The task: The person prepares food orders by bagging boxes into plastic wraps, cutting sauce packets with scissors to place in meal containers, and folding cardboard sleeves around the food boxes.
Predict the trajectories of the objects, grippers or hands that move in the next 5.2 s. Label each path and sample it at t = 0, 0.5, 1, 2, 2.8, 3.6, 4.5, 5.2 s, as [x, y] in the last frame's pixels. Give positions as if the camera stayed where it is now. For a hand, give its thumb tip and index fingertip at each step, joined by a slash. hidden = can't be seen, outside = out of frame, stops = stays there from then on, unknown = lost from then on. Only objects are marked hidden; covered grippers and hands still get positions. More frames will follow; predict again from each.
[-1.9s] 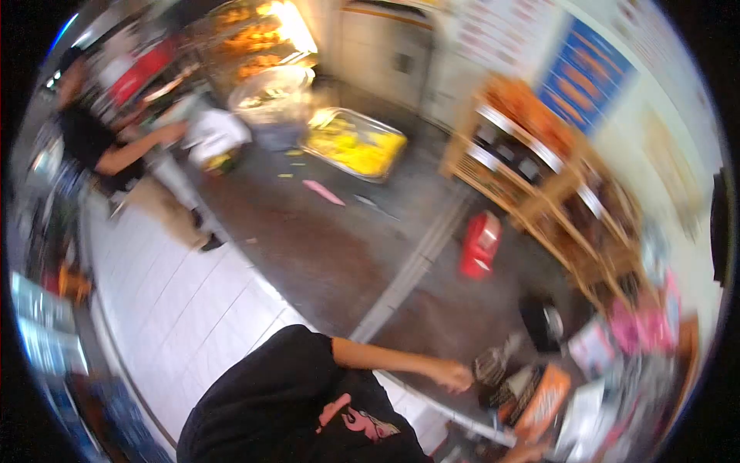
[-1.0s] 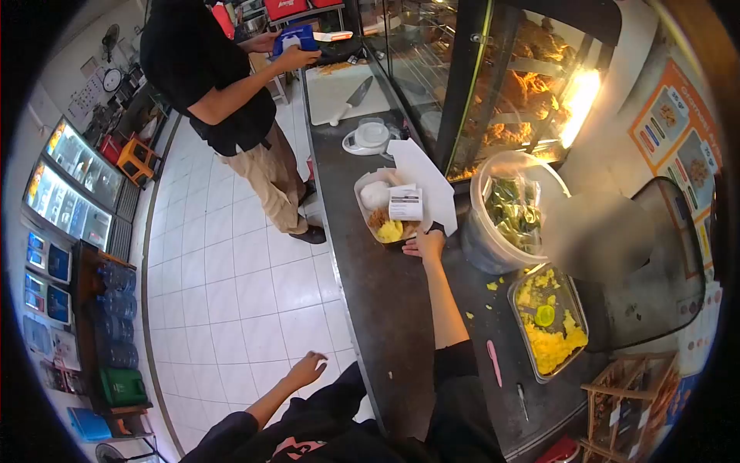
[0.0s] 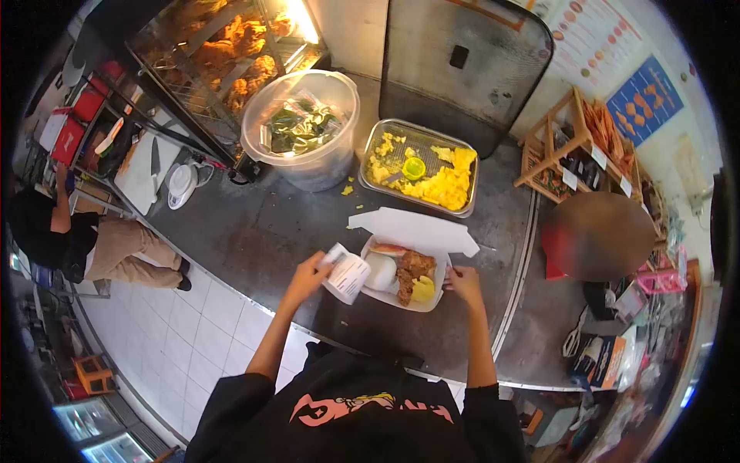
red cardboard meal box with white interior: [404, 271] [400, 276] [399, 274] [399, 274] [399, 276] [390, 292] stops
white paper receipt: [345, 273] [363, 288] [487, 323] [482, 319] [484, 314] [478, 340] stops
left hand: [327, 263]/[325, 257] [351, 282]/[347, 278] [499, 297]/[494, 290] [460, 335]/[481, 299] [437, 214]/[427, 207] [396, 285]/[368, 263] [366, 264]/[357, 277] [347, 268]/[350, 269]
right hand: [449, 265]/[444, 271] [445, 286]/[455, 278] [459, 357]/[464, 342] [483, 298]/[486, 303] [468, 338]/[472, 341] [423, 295]/[450, 281] [435, 271]/[437, 286] [441, 274]/[442, 287]

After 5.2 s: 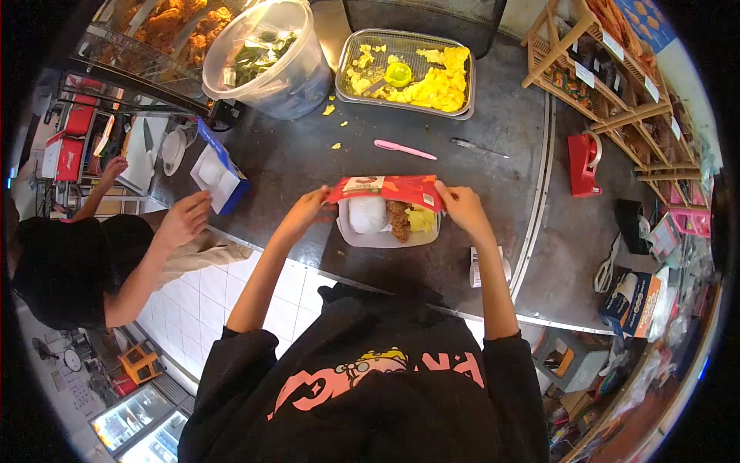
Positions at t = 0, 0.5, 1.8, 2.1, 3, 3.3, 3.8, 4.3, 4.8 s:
left hand: [328, 189]/[337, 191] [343, 215]/[338, 205] [341, 190]/[341, 200] [343, 196]/[343, 200] [350, 208]/[344, 182] [382, 252]/[390, 213] [385, 253]/[389, 210] [379, 237]/[389, 209] [370, 248]/[393, 226]
right hand: [437, 184]/[443, 201] [437, 214]/[439, 210] [433, 183]/[442, 196] [432, 187]/[441, 195] [435, 201]/[444, 178] [405, 246]/[398, 205] [405, 256]/[398, 205] [406, 244]/[395, 209] [410, 241]/[394, 212]

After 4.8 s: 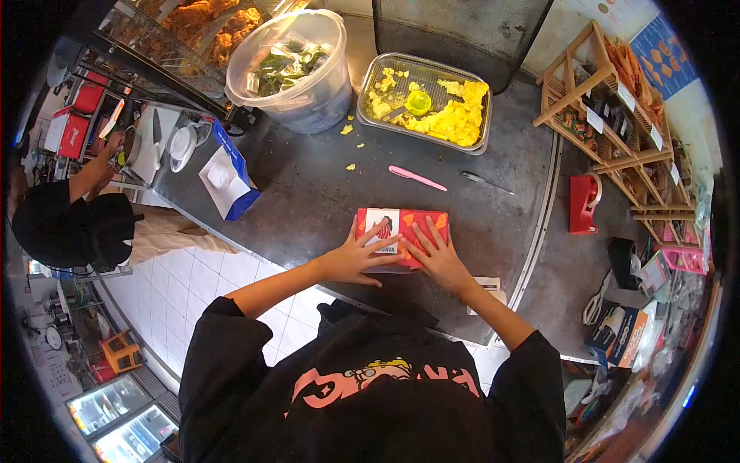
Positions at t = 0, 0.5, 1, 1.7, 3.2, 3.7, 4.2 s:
red cardboard meal box with white interior: [401, 240] [401, 236] [402, 237] [498, 229] [568, 265] [587, 297] [601, 331]
white paper receipt: [486, 294] [486, 294] [486, 294] [486, 294] [486, 294] [484, 294] [542, 299]
left hand: [378, 272]/[403, 253] [377, 268]/[402, 259] [379, 270]/[399, 250] [481, 259]/[499, 246] [554, 290]/[571, 282] [527, 312]/[517, 305] [574, 301]/[566, 297]
right hand: [416, 268]/[405, 239] [425, 262]/[408, 238] [414, 272]/[405, 239] [547, 240]/[566, 214] [568, 293]/[579, 296] [570, 312]/[593, 282] [586, 343]/[616, 319]

